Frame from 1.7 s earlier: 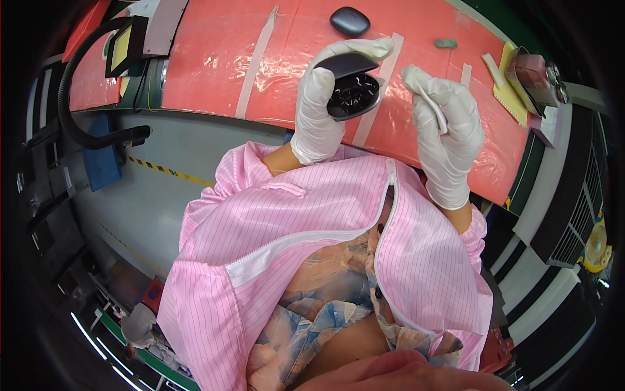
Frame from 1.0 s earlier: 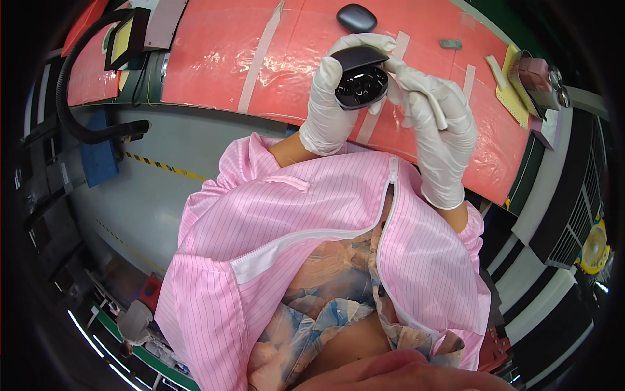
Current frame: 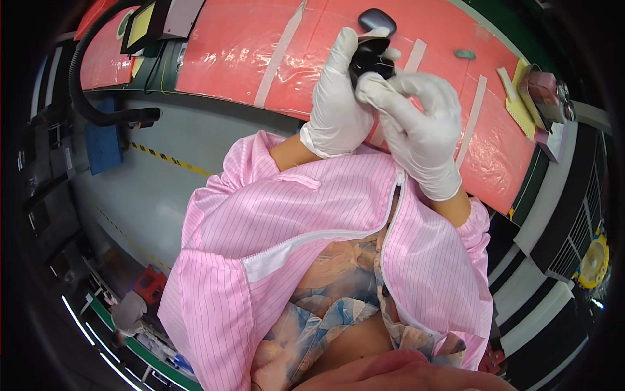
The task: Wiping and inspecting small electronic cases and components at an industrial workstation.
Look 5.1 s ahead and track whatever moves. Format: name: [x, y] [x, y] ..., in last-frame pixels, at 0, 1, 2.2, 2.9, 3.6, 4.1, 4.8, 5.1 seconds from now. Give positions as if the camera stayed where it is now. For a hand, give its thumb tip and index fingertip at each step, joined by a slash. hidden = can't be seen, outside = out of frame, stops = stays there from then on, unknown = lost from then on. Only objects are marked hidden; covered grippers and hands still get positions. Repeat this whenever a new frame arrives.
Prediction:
dark gray earbud case: [371, 61] [348, 71] [397, 76] [388, 77] [405, 100] [428, 103] [399, 77] [407, 84]
white wiping cloth: [376, 92] [402, 99] [419, 80] [449, 99] [412, 97] [442, 112] [447, 105] [453, 111]
left hand: [339, 31]/[387, 40] [382, 56]/[388, 36] [371, 34]/[410, 63] [350, 29]/[403, 61] [380, 54]/[408, 91] [397, 73]/[438, 96] [357, 36]/[421, 68] [394, 61]/[423, 71]
right hand: [387, 100]/[376, 87] [398, 95]/[390, 80] [415, 93]/[407, 69] [424, 104]/[420, 86] [426, 105]/[414, 89] [442, 111]/[442, 98] [449, 114]/[459, 95] [451, 119]/[470, 98]

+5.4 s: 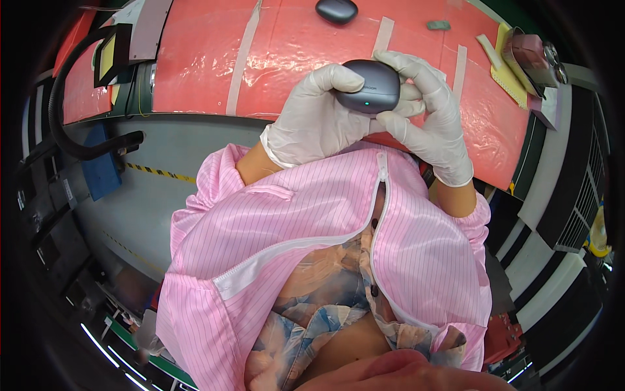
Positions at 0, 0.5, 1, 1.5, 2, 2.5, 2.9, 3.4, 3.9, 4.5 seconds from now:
dark gray earbud case: [368, 86] [354, 77] [357, 89] [369, 87] [442, 94] [508, 134] stops
dark gray earbud case: [336, 10] [336, 10] [336, 10] [336, 10] [336, 10] [339, 27] [397, 61] [399, 83] [386, 105] [169, 130]
white wiping cloth: [430, 84] [425, 78] [392, 87] [399, 74] [429, 62] [429, 62] [429, 62] [429, 62] [429, 62] [390, 69]
left hand: [351, 68]/[399, 74] [323, 38]/[383, 53] [337, 52]/[380, 72] [381, 113]/[373, 40] [391, 86]/[391, 28] [348, 39]/[345, 22] [391, 74]/[393, 53] [394, 101]/[391, 72] [391, 103]/[394, 76] [157, 134]/[167, 123]
right hand: [379, 124]/[388, 54] [427, 88]/[428, 64] [396, 88]/[383, 66] [394, 87]/[381, 73] [438, 106]/[449, 80] [507, 124]/[518, 115] [422, 56]/[409, 35] [417, 75]/[412, 51] [423, 76]/[403, 71] [404, 79]/[397, 63]

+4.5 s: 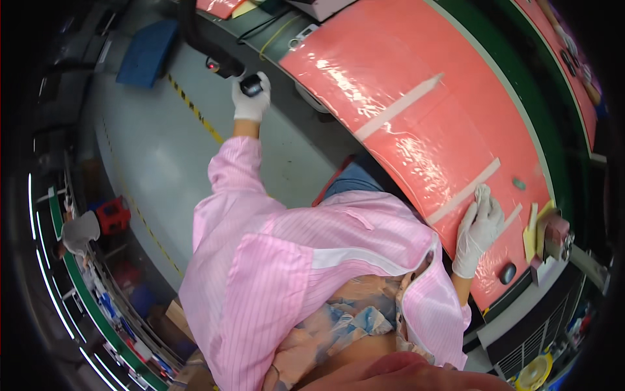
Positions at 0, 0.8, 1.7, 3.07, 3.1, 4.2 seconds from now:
dark gray earbud case: [252, 85] [396, 150] [436, 182] [447, 179] [447, 181] [466, 190]
white wiping cloth: [481, 194] [440, 175] [470, 194] [481, 218] [480, 215] [549, 259]
left hand: [238, 79]/[255, 77] [388, 103]/[416, 118] [438, 167]/[459, 162] [444, 153]/[469, 163] [444, 155]/[468, 164] [468, 160]/[490, 176]
right hand: [477, 199]/[481, 186] [428, 173]/[419, 159] [462, 195]/[461, 184] [470, 211]/[470, 201] [464, 208]/[465, 197] [569, 247]/[573, 237]

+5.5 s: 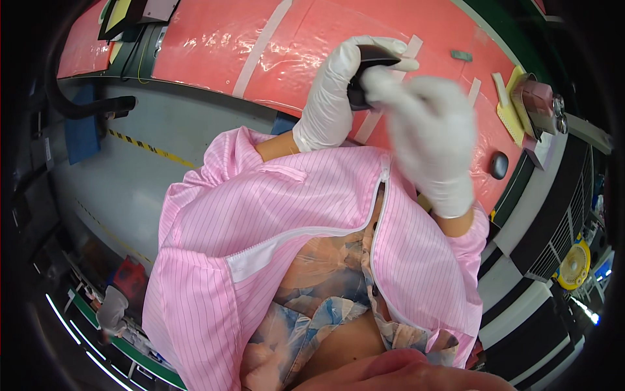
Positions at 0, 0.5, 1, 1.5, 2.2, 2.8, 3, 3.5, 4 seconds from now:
dark gray earbud case: [367, 75] [347, 74] [348, 74] [360, 86] [362, 93] [346, 46] outside hidden hidden
white wiping cloth: [381, 90] [363, 122] [351, 100] [399, 133] [400, 129] [417, 89] [414, 82] [413, 79] [433, 70]
left hand: [333, 38]/[397, 51] [301, 52]/[370, 42] [313, 55]/[376, 45] [306, 45]/[397, 58] [313, 59]/[400, 60] [349, 24]/[371, 26] outside unknown
right hand: [415, 105]/[404, 79] [364, 114]/[355, 95] [362, 115]/[347, 89] [412, 126]/[398, 108] [412, 128]/[403, 109] [421, 93]/[418, 86] [416, 86]/[414, 79] [418, 81]/[412, 75] [433, 73]/[436, 67]

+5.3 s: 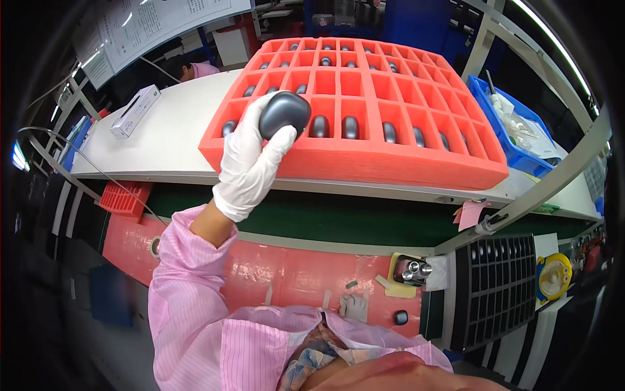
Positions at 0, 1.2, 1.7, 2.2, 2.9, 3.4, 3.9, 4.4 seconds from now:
dark gray earbud case: [284, 116] [306, 52] [291, 59] [277, 67] stops
dark gray earbud case: hidden hidden hidden hidden hidden hidden [478, 127] [279, 7]
left hand: [292, 129]/[280, 99] [313, 58]/[302, 43] [313, 72]/[319, 60] [276, 46]/[271, 24] [288, 53]/[282, 50] [293, 46]/[284, 40] [413, 122]/[415, 72] [295, 15]/[283, 6]
right hand: [344, 304]/[348, 297] [500, 157]/[499, 140] [478, 141]/[484, 138] unknown

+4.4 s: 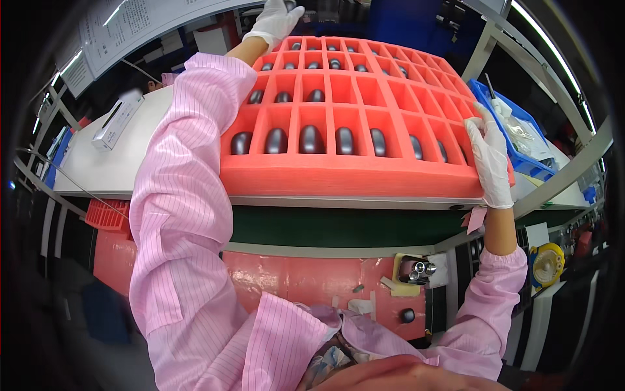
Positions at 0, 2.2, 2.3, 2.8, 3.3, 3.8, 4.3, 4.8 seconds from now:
dark gray earbud case: hidden hidden hidden [355, 218] [306, 280] [367, 331] [371, 340] [357, 341]
left hand: [307, 15]/[294, 4] [342, 361]/[343, 347] [355, 350]/[355, 334] [357, 230]/[356, 211] [311, 287]/[304, 268] [367, 342]/[359, 324] [371, 348]/[368, 336] [351, 347]/[352, 333]
right hand: [472, 121]/[478, 105] [370, 317]/[371, 312] [369, 319]/[370, 313] [367, 319]/[370, 315] [378, 308]/[376, 307] [373, 333]/[369, 320] [382, 332]/[375, 328] [362, 325]/[353, 323]

